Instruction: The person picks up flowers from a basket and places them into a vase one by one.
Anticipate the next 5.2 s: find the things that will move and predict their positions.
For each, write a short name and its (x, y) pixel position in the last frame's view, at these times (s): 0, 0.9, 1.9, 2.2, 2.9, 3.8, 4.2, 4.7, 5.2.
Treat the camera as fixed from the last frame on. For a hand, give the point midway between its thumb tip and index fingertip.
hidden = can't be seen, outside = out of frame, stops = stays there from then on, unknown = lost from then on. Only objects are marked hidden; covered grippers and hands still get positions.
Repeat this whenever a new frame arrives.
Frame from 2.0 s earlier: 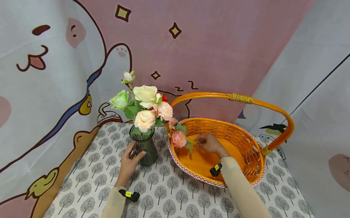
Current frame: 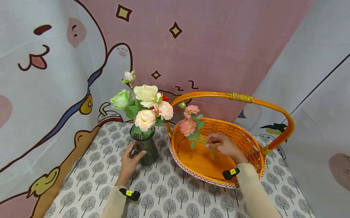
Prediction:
pink rose sprig: (191, 124) (194, 129) (169, 110) (159, 103) (142, 94) (145, 84) (139, 93) (136, 100) (125, 112)
right hand: (209, 144) (211, 149) (181, 140) (170, 134) (145, 125) (147, 109) (145, 114) (143, 116) (142, 128)

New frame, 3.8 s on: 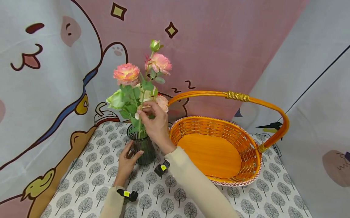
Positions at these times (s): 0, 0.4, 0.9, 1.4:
pink rose sprig: (141, 84) (135, 92) (132, 100) (122, 112)
right hand: (143, 108) (141, 114) (139, 115) (139, 128)

